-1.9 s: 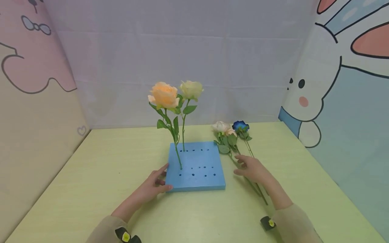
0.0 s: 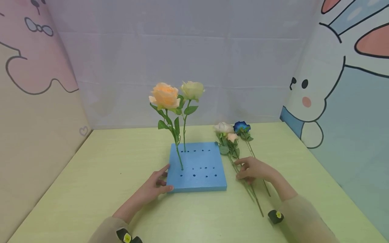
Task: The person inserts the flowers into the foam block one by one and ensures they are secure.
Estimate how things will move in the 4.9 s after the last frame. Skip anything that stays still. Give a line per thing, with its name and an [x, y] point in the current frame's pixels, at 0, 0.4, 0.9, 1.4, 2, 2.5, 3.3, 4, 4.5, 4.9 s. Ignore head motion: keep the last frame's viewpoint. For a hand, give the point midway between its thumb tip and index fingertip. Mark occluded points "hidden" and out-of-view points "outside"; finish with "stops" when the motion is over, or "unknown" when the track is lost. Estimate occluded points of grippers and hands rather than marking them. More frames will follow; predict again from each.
large pale pink rose: [226, 148] [226, 148] [227, 139] [233, 120] [233, 110] [229, 103] [222, 93] [215, 101] stops
right hand: [234, 170] [235, 170] [235, 164] [232, 148] [226, 145] [222, 137] [213, 137] [209, 136] stops

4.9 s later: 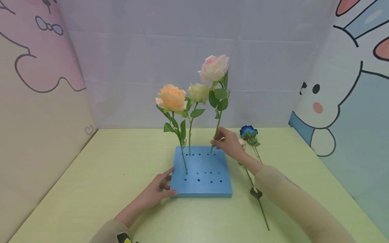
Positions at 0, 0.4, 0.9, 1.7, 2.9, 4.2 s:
large pale pink rose: [221, 103] [219, 105] [221, 105] [222, 106] [213, 108] [222, 108]

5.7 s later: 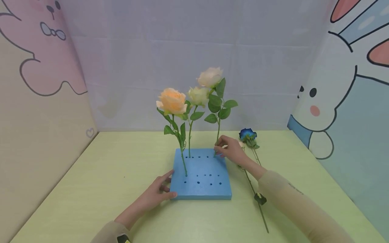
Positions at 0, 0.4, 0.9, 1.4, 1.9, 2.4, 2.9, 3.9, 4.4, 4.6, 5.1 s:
blue rose: [255, 152] [255, 152] [255, 152] [255, 152] [255, 152] [255, 152] [255, 152] [255, 152] [256, 154] [255, 156] [256, 161]
right hand: [214, 148] [213, 147] [213, 145] [221, 139] [231, 143] [239, 154] [248, 162] [251, 170] [249, 178] [248, 181] [248, 186]

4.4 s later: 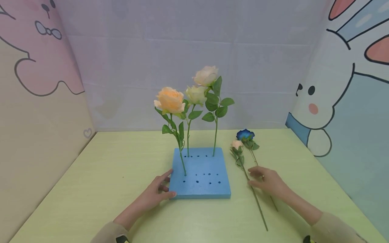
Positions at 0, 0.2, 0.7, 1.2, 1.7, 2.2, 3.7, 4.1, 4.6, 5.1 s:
small peach rose: [243, 167] [243, 167] [240, 168] [240, 165] [238, 164] [237, 164] [249, 128] [246, 123] [229, 122] [215, 122]
right hand: [247, 177] [247, 179] [246, 184] [246, 181] [244, 179] [244, 182] [243, 156] [238, 156] [221, 154] [208, 153]

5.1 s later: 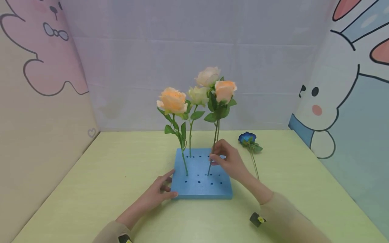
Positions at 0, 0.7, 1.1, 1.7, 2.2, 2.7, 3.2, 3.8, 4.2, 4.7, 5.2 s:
small peach rose: [218, 122] [203, 124] [202, 125] [198, 126] [201, 128] [201, 129] stops
right hand: [210, 153] [199, 153] [197, 155] [194, 157] [196, 160] [197, 162] [197, 164] [197, 164] [196, 161] [207, 149] [223, 145]

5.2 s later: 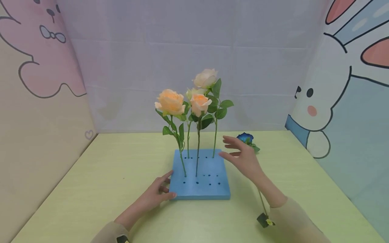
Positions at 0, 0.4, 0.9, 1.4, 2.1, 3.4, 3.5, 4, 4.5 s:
blue rose: [249, 144] [249, 144] [249, 144] [249, 144] [252, 157] [252, 157] [252, 156] [247, 140] [248, 126]
right hand: [221, 145] [233, 145] [244, 152] [249, 162] [252, 172] [251, 177] [250, 177] [245, 167] [238, 161]

